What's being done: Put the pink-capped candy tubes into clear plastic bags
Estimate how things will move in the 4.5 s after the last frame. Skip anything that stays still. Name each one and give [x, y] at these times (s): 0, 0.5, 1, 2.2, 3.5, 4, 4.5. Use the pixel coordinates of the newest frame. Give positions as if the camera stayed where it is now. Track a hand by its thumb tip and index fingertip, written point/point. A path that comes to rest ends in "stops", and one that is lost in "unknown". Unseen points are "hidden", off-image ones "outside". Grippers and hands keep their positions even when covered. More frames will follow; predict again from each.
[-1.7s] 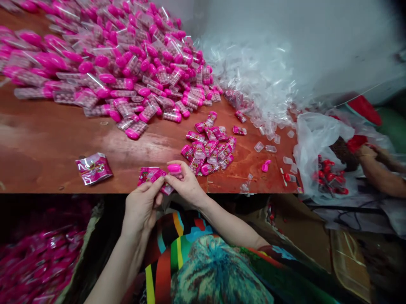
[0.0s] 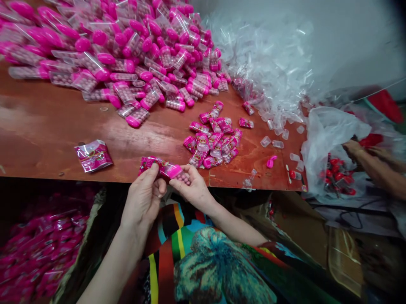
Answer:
pink-capped candy tube: [180, 174] [178, 174] [174, 175] [173, 172] [204, 148] hidden hidden
pink printed plastic sleeve: [159, 167] [164, 165] [159, 162] [172, 171] [204, 148] hidden hidden
left hand: [163, 165]/[161, 178] [175, 168]/[178, 183] [171, 167]/[173, 178] [174, 170]/[168, 162] [156, 171]/[154, 162] unknown
right hand: [169, 181]/[176, 172] [169, 181]/[173, 161] [175, 180]/[172, 162] [182, 186]/[179, 170] [207, 159]/[199, 162] [154, 169]/[150, 159] [161, 156]/[161, 143]

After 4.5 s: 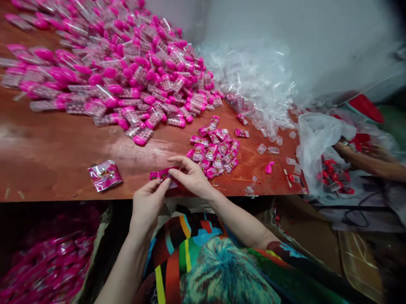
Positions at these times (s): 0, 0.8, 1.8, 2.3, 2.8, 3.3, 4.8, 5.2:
pink-capped candy tube: [143, 135] [143, 135] [162, 149] [168, 173] [171, 175] [172, 179] hidden hidden
pink printed plastic sleeve: [161, 175] [148, 160] [133, 161] [149, 163] [155, 161] [157, 162] hidden hidden
pink-capped candy tube: [135, 129] [135, 129] [135, 129] [135, 129] [135, 129] [135, 129] [131, 132] [143, 148]
right hand: [169, 171]/[168, 159] [153, 162]/[144, 154] [163, 150]/[159, 150] [172, 172]/[168, 173] [174, 174]/[173, 170] [173, 174]/[171, 164] [135, 125]/[129, 121] [145, 146]/[143, 145]

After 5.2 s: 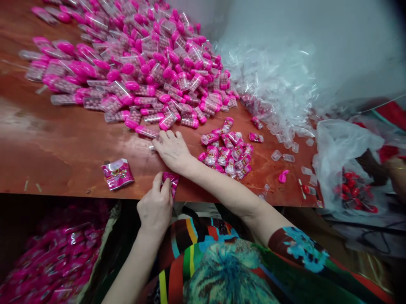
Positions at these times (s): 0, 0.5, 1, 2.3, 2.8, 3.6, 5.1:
pink-capped candy tube: [155, 147] [187, 169] [191, 178] [191, 179] [192, 177] [192, 184] [199, 183]
pink printed plastic sleeve: [170, 182] [172, 180] [174, 182] [175, 182] stops
left hand: [170, 185]/[170, 178] [166, 179]/[166, 173] [178, 181]/[170, 185] [187, 185]/[179, 200] [192, 183]/[186, 196] [179, 181]/[173, 187] [179, 180]/[175, 189]
right hand: [158, 145]/[156, 144] [187, 156]/[178, 166] [193, 178]/[189, 172] [188, 184]/[189, 190] [192, 180]/[192, 190] [197, 193]/[190, 182] [202, 188]/[200, 181]

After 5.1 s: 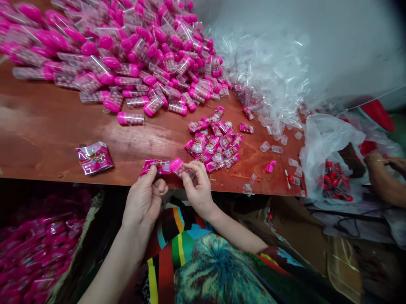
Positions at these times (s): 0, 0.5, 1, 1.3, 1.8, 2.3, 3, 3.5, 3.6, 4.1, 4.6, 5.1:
pink-capped candy tube: [181, 169] [180, 174] [180, 176] [178, 175] [174, 176] [174, 178] [174, 170] [197, 153] [179, 163] [172, 165] hidden hidden
pink printed plastic sleeve: [159, 167] [157, 166] [158, 167] [161, 165] [155, 167] [162, 168] [172, 169] [197, 152] [179, 162] [170, 164] hidden hidden
left hand: [160, 166]/[155, 175] [159, 165]/[155, 174] [160, 165]/[155, 174] [169, 167]/[168, 179] [173, 166]/[178, 175] [177, 173]/[177, 194] [181, 174]/[179, 181] unknown
right hand: [184, 175]/[182, 167] [182, 178]/[180, 171] [182, 180]/[180, 174] [180, 179]/[181, 172] [182, 179]/[178, 169] [177, 180]/[178, 179] [180, 180]/[177, 172] [205, 162]/[204, 158] [191, 169]/[189, 164] [183, 171]/[181, 168] [172, 170]/[166, 166] [153, 168]/[151, 161]

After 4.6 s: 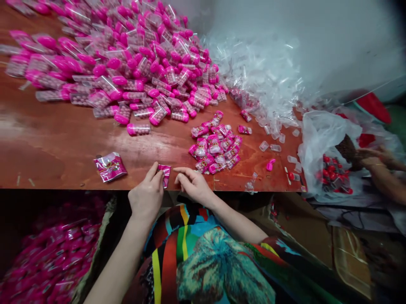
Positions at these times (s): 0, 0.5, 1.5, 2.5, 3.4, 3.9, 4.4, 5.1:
pink-capped candy tube: [180, 116] [180, 116] [180, 116] [179, 122] [176, 171] [174, 178] [178, 179] [178, 176]
pink printed plastic sleeve: [164, 174] [160, 171] [159, 156] [155, 153] [156, 167] [161, 165] [166, 164] [169, 166]
left hand: [165, 177]/[166, 170] [162, 177]/[160, 166] [167, 159]/[164, 170] [156, 151]/[151, 160] [155, 163]/[151, 174] [163, 161]/[164, 175] [176, 168]/[178, 177] [180, 171]/[180, 177]
right hand: [180, 173]/[174, 170] [162, 172]/[159, 166] [168, 159]/[161, 154] [168, 126]/[174, 122] [180, 170]/[175, 171] [179, 181]/[175, 173] [179, 183]/[179, 166] [178, 186]/[177, 167]

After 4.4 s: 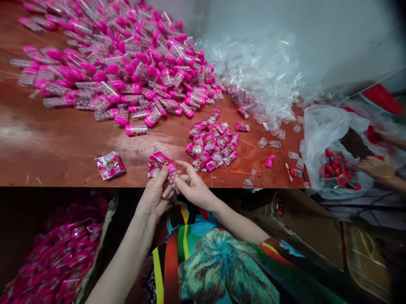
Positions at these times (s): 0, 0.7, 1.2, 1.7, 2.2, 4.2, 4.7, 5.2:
pink-capped candy tube: [173, 176] [172, 173] [173, 178] [172, 179] [169, 181] [213, 128] hidden hidden
pink printed plastic sleeve: [160, 161] [163, 163] [163, 165] [162, 165] [162, 168] [212, 126] hidden hidden
left hand: [169, 165]/[173, 174] [173, 168]/[175, 174] [174, 172]/[175, 177] [170, 171]/[175, 176] [165, 170]/[170, 179] [218, 127]/[210, 110] [165, 174]/[166, 160] [159, 176]/[164, 170]
right hand: [173, 179]/[174, 163] [172, 182]/[172, 164] [173, 178]/[172, 165] [171, 180]/[171, 167] [170, 182]/[169, 169] [210, 143]/[217, 129] [182, 159]/[174, 154] [130, 130]/[126, 125]

